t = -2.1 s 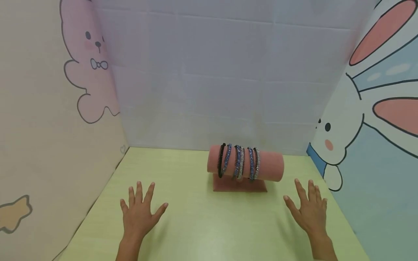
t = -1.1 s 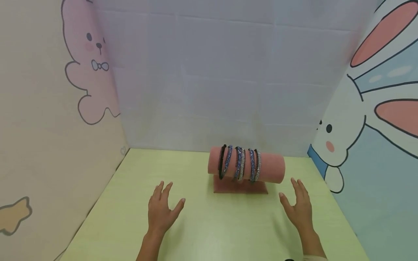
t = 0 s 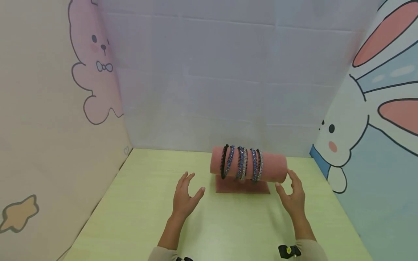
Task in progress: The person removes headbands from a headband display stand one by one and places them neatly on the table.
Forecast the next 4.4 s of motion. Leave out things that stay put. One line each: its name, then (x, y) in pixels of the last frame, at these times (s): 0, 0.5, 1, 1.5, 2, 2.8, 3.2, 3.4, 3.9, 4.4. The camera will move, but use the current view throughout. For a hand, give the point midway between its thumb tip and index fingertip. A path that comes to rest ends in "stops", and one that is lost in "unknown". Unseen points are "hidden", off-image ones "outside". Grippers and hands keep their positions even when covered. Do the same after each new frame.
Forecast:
left hand: (198, 182) (205, 178) (207, 171) (214, 165) (215, 160) (219, 155) (221, 154) (223, 152) (225, 153) (228, 156)
right hand: (282, 177) (282, 169) (279, 163) (275, 159) stops

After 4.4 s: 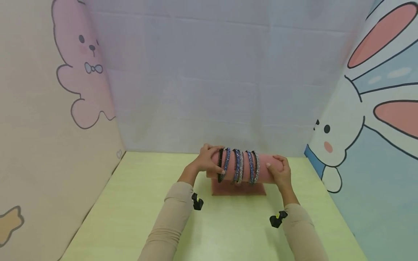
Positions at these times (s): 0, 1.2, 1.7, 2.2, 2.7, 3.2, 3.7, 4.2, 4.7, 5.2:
black toothed headband: (219, 163) (215, 163) (213, 162) (211, 162) (209, 162) (205, 161) (204, 162) (202, 162) (200, 164) (198, 165)
left hand: (224, 159) (217, 159) (216, 160) (214, 160) (212, 160) (208, 159) (207, 160) (205, 160) (200, 163) (197, 164)

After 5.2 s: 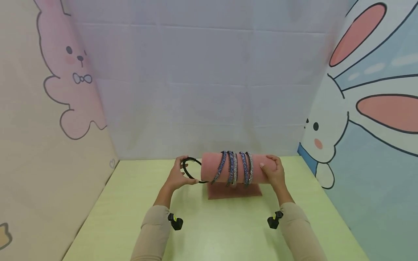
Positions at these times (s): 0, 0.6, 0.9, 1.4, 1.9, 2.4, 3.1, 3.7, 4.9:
black toothed headband: (192, 170) (190, 178) (187, 181) (183, 189) (175, 196) (163, 203) (146, 208) (135, 209) (114, 207)
left hand: (191, 169) (187, 175) (185, 177) (183, 181) (176, 185) (165, 194) (146, 197) (134, 200) (112, 198)

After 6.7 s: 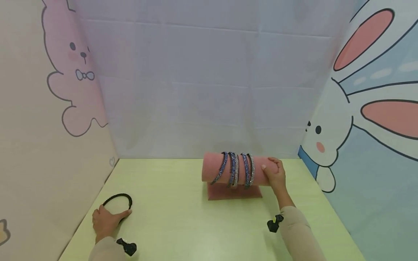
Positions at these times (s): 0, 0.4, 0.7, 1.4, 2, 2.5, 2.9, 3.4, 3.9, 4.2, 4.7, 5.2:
left hand: (115, 209) (113, 211) (113, 210) (126, 197) (141, 194) (153, 192) (167, 190) (179, 185) (190, 179) (196, 176) (202, 169) (208, 164)

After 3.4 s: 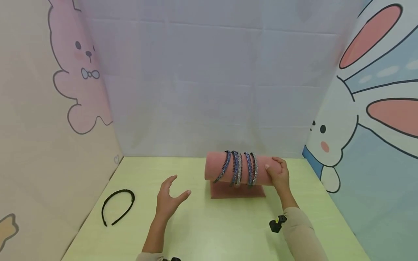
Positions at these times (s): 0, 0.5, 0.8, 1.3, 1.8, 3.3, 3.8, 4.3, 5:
left hand: (182, 183) (193, 177) (198, 175) (205, 168) (210, 163) (226, 153) (227, 156) (227, 160) (225, 163)

